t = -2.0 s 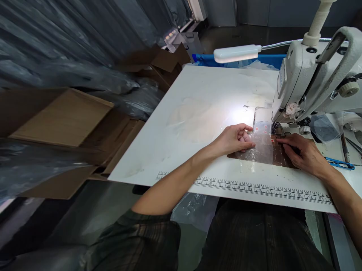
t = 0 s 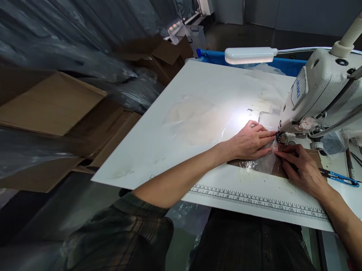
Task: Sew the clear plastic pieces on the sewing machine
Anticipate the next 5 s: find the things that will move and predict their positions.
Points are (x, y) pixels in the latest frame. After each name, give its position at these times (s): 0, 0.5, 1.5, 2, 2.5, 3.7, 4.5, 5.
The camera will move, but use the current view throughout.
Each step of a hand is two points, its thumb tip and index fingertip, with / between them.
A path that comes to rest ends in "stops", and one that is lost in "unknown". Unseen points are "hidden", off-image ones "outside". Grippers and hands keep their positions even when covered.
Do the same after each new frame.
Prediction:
clear plastic piece: (264, 151) (264, 150) (266, 150) (266, 144) (266, 137) (267, 143) (265, 142) (264, 140)
left hand: (272, 149)/(275, 143) (272, 149)/(275, 141) (270, 161)/(272, 150) (273, 152)/(273, 143) (273, 142)/(270, 135) (272, 154)/(271, 156) (268, 161)/(268, 158) (268, 160)/(268, 153)
right hand: (284, 159)/(273, 153) (284, 159)/(272, 153) (285, 160)/(274, 150) (284, 160)/(274, 150) (292, 152)/(283, 143) (292, 149)/(283, 148) (283, 155)/(273, 148) (281, 154)/(274, 144)

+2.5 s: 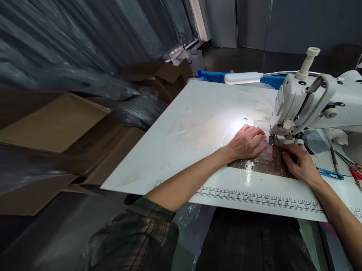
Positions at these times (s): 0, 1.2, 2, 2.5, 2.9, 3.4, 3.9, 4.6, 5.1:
clear plastic piece: (260, 141) (263, 147) (258, 144) (257, 140) (255, 137) (255, 132) (255, 128) (255, 124) (254, 119)
left hand: (266, 144)/(264, 138) (266, 155)/(266, 158) (263, 162)/(263, 160) (263, 161)/(263, 155) (264, 160)/(265, 151) (264, 158)/(265, 147) (265, 158)/(267, 143) (266, 155)/(270, 131) (267, 156)/(266, 132)
right hand: (283, 152)/(276, 145) (283, 150)/(276, 150) (276, 156)/(267, 150) (274, 155)/(268, 147) (275, 155)/(269, 149) (277, 155)/(269, 148) (285, 139)/(286, 152) (283, 148)/(282, 149) (282, 152)/(276, 147)

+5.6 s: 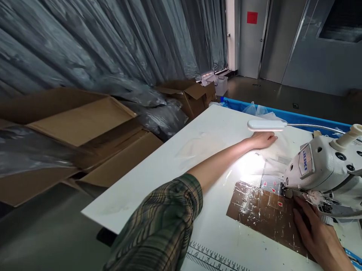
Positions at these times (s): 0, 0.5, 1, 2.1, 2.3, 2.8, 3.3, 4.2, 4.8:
clear plastic piece: (273, 143) (273, 145) (265, 142) (265, 142) (269, 135) stops
left hand: (278, 137)/(270, 144) (274, 148)/(275, 147) (258, 140)/(259, 141) (258, 148)/(258, 140) (251, 147)/(251, 135) (219, 174)/(211, 174) (219, 172)/(211, 177) (217, 173)/(210, 179) (211, 159)/(207, 163)

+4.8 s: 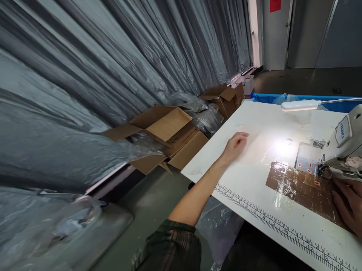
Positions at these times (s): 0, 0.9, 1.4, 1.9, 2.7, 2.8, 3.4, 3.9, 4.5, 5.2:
clear plastic piece: (255, 147) (322, 194) (321, 190) (320, 190) (339, 211) (330, 196) (328, 197) (294, 180) (298, 180) (300, 182)
left hand: (249, 140)/(246, 144) (319, 193)/(332, 184) (304, 163)/(300, 164) (302, 155)/(292, 157) (303, 191)/(305, 187) (300, 178)/(303, 175) (308, 209)/(320, 204) (301, 179)/(297, 160) (290, 171)/(288, 156) (288, 179)/(293, 161)
right hand: (335, 189)/(327, 180) (328, 199)/(318, 192) (345, 184)/(337, 191) (351, 185)/(342, 194) (355, 201)/(357, 207) (341, 179)/(355, 192) (342, 197)/(345, 196) (300, 170)/(296, 169) (323, 184)/(311, 175) (323, 188)/(310, 176)

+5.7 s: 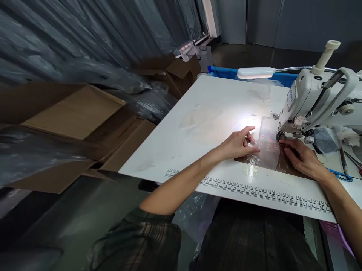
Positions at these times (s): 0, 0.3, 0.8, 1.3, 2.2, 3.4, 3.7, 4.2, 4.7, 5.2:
left hand: (258, 150)/(257, 129) (255, 142)/(256, 132) (256, 142)/(254, 131) (255, 140)/(252, 130) (252, 142)/(251, 130) (264, 144)/(263, 143) (271, 153)/(271, 148) (271, 147)/(276, 139) (270, 149)/(277, 140) (270, 150)/(277, 141)
right hand: (285, 148)/(277, 142) (286, 151)/(275, 147) (283, 153)/(273, 150) (283, 153)/(272, 147) (282, 153)/(272, 149) (281, 160)/(271, 157) (282, 160)/(270, 157) (282, 156)/(273, 151) stops

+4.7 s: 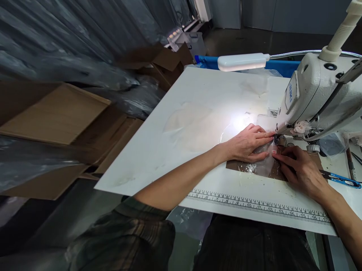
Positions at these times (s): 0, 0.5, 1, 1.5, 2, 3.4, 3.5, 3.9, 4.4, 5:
clear plastic piece: (262, 154) (263, 154) (262, 153) (263, 154) (263, 154) (264, 147) (265, 148) (264, 146) stops
left hand: (268, 153)/(276, 142) (268, 155)/(276, 143) (269, 154)/(275, 143) (268, 162)/(270, 156) (268, 162)/(271, 151) (270, 156)/(269, 160) (271, 153)/(270, 158) (270, 155)/(269, 156) (269, 158)/(266, 161) (268, 163)/(267, 162)
right hand: (282, 162)/(271, 156) (282, 162)/(270, 156) (282, 161)/(271, 156) (282, 161)/(272, 156) (281, 160)/(273, 152) (286, 158)/(278, 149) (279, 161)/(275, 151) (285, 152)/(281, 149) (287, 154)/(280, 149) (283, 160)/(272, 152)

